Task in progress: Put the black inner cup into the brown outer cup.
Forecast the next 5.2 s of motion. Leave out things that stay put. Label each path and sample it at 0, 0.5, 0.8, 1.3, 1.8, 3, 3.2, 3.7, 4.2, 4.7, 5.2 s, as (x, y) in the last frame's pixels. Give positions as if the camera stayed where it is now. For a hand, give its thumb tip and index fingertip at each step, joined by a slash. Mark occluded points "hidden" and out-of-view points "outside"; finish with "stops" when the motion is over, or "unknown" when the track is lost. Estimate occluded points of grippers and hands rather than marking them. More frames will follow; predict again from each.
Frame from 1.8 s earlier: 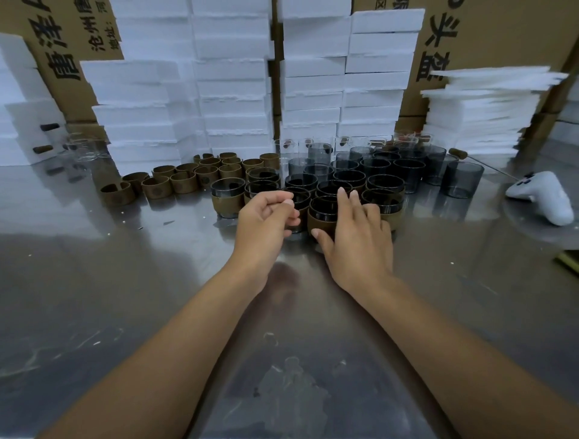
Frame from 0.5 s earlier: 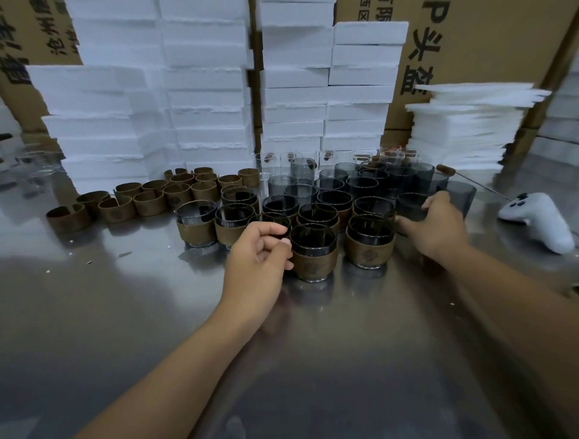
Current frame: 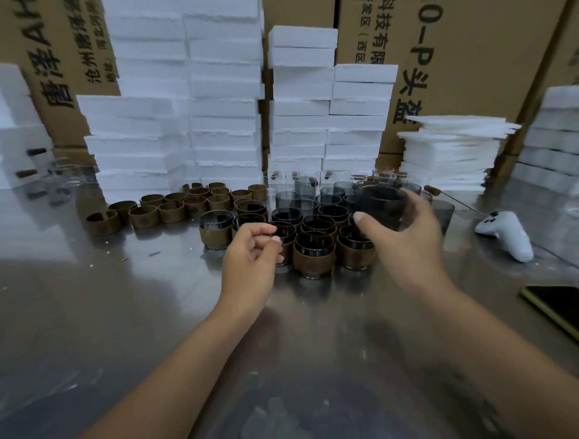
smoky black glass cup: (379, 209) (312, 255) (323, 250) (311, 252) (305, 258) (321, 249) (322, 249) (314, 253) (320, 253) (319, 251) (305, 248)
left hand: (274, 237)/(277, 229) (275, 225)/(282, 218) (305, 239)/(314, 222) (290, 231)/(302, 218) (291, 229)/(312, 222) (286, 230)/(305, 224) (292, 229)/(306, 218) (291, 228)/(311, 220) (307, 233)/(326, 228) (286, 226)/(301, 224) (319, 252)/(313, 230)
right hand: (355, 211)/(387, 186) (287, 252)/(303, 239) (296, 244)/(309, 233) (283, 251)/(301, 235) (270, 272)/(283, 238) (293, 246)/(311, 223) (293, 245)/(314, 224) (282, 265)/(293, 235) (284, 257)/(294, 237) (292, 249)/(307, 235) (285, 266)/(299, 227)

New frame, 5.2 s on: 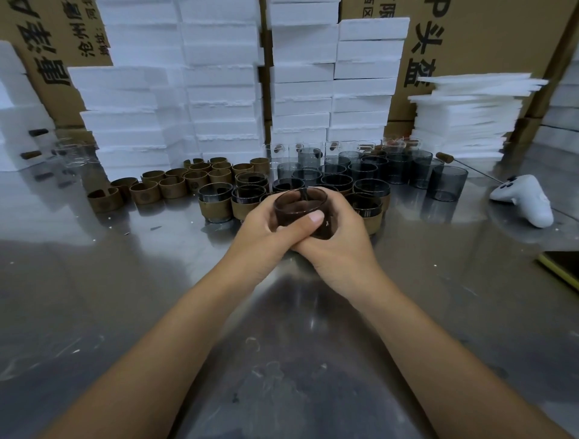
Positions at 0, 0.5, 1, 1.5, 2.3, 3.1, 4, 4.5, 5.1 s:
smoky black glass cup: (302, 213) (275, 199) (299, 211) (301, 209) (301, 211) (299, 210) (303, 212) (299, 210) (291, 214)
left hand: (317, 218)/(312, 196) (296, 198)/(280, 180) (318, 219)/(302, 188) (315, 210)/(304, 182) (320, 226)/(304, 189) (320, 223)/(304, 186) (323, 229)/(306, 189) (319, 225)/(304, 189) (298, 186)/(310, 198)
right hand: (283, 234)/(297, 193) (305, 224)/(296, 192) (321, 201)/(306, 209) (325, 195)/(281, 207) (322, 207)/(304, 218) (322, 197)/(277, 224) (323, 206)/(298, 211) (320, 204)/(286, 223) (300, 191)/(283, 200)

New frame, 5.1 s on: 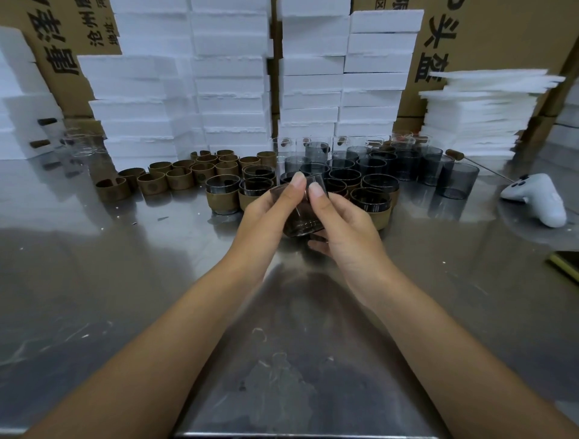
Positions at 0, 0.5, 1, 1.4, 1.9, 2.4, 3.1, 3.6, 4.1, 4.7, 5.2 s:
smoky black glass cup: (300, 206) (312, 204) (314, 195) (316, 189) (315, 196) (319, 199) (319, 191) (319, 200) (321, 196) (321, 200) (318, 193)
left hand: (308, 177)/(320, 191) (313, 195)/(317, 193) (303, 187)/(313, 192) (294, 181)/(318, 187) (293, 186)/(307, 187) (311, 195)/(318, 193) (299, 186)/(323, 190) (313, 197)/(317, 195) (306, 193)/(320, 193) (313, 200)/(321, 194) (300, 190)/(319, 187)
right hand: (311, 183)/(292, 192) (312, 188)/(313, 189) (324, 184)/(307, 194) (335, 177)/(312, 189) (324, 177)/(310, 194) (312, 187)/(300, 202) (332, 173)/(305, 187) (318, 189)/(312, 177) (336, 180)/(321, 169) (321, 189)/(305, 191) (338, 179)/(319, 184)

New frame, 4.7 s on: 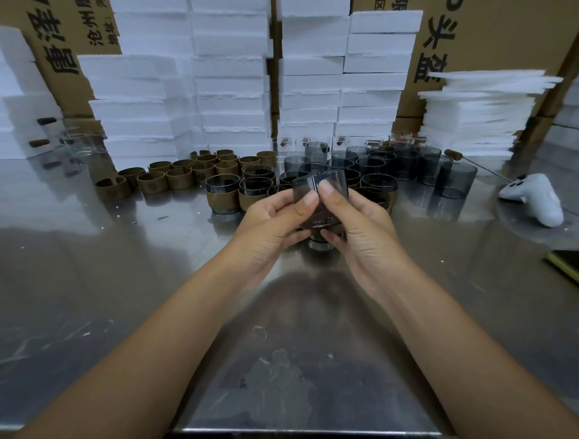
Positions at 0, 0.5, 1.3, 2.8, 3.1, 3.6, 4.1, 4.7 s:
smoky black glass cup: (320, 199) (318, 192) (326, 194) (283, 205) (279, 205) (288, 200) (309, 201) (305, 208)
brown outer cup sleeve: (152, 183) (152, 183) (152, 183) (152, 179) (156, 180) (199, 148) (276, 160) (285, 166)
left hand: (313, 199)/(321, 193) (300, 189)/(318, 187) (322, 203)/(322, 194) (161, 187)/(151, 174) (164, 190)/(156, 180) (200, 154)/(197, 154) (280, 180)/(282, 182) (293, 178)/(278, 171)
right hand: (321, 188)/(304, 190) (337, 179)/(319, 183) (353, 167)/(317, 193) (290, 213)/(279, 210) (272, 211)/(274, 211) (299, 201)/(282, 211) (313, 193)/(300, 195) (320, 185)/(295, 187)

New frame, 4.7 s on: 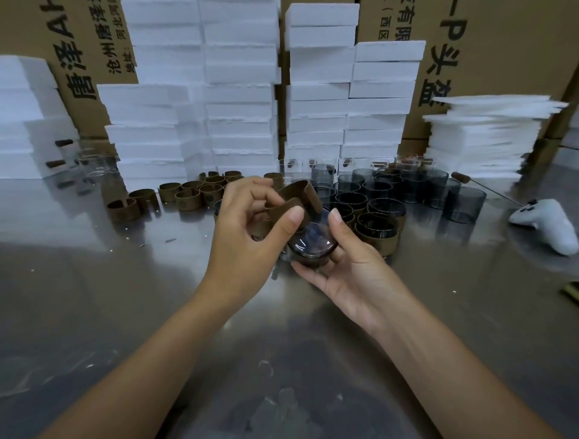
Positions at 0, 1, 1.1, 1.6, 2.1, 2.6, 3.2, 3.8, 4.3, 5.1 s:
smoky black glass cup: (313, 239) (316, 241) (317, 241) (319, 232) (319, 231) (313, 227) (315, 225) (314, 224) (330, 220) (273, 224)
brown outer cup sleeve: (295, 203) (313, 221) (315, 219) (318, 223) (316, 225) (310, 224) (312, 229) (308, 230) (327, 214) (271, 229)
left hand: (302, 209)/(287, 202) (314, 235)/(310, 192) (313, 228)/(307, 190) (309, 235)/(307, 203) (302, 227)/(308, 207) (297, 223)/(305, 208) (296, 238)/(307, 219) (298, 238)/(299, 212) (299, 241)/(297, 211) (282, 222)/(265, 193)
right hand: (329, 217)/(304, 217) (333, 215)/(310, 211) (327, 217)/(313, 210) (328, 217)/(312, 208) (332, 217)/(314, 212) (336, 209)/(304, 217) (346, 209)/(310, 215) (333, 213)/(300, 222) (350, 205)/(326, 205) (326, 221)/(326, 206)

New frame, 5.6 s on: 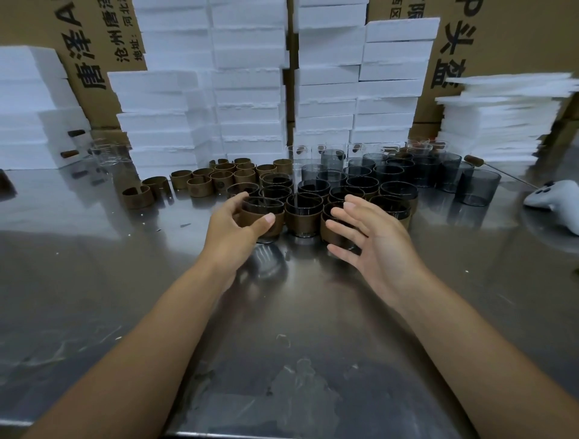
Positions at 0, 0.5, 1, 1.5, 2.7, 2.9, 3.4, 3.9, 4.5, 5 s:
smoky black glass cup: (478, 186) (478, 186) (478, 186) (479, 185) (431, 180) (347, 193) (327, 225) (334, 220) (327, 222) (320, 230)
left hand: (271, 213)/(250, 189) (271, 225)/(251, 207) (275, 205)/(273, 194) (321, 228)/(326, 231) (296, 224)/(302, 227) (292, 224)/(299, 228) (289, 206)/(296, 201) (309, 215)/(319, 196) (302, 207)/(316, 188) (313, 213)/(331, 197)
right hand: (342, 205)/(342, 191) (338, 207)/(337, 196) (378, 193)/(378, 180) (489, 185)/(493, 170) (398, 181)/(442, 151) (312, 202)/(342, 169) (298, 222)/(322, 204) (301, 221)/(329, 200) (295, 227)/(324, 201) (283, 243)/(297, 211)

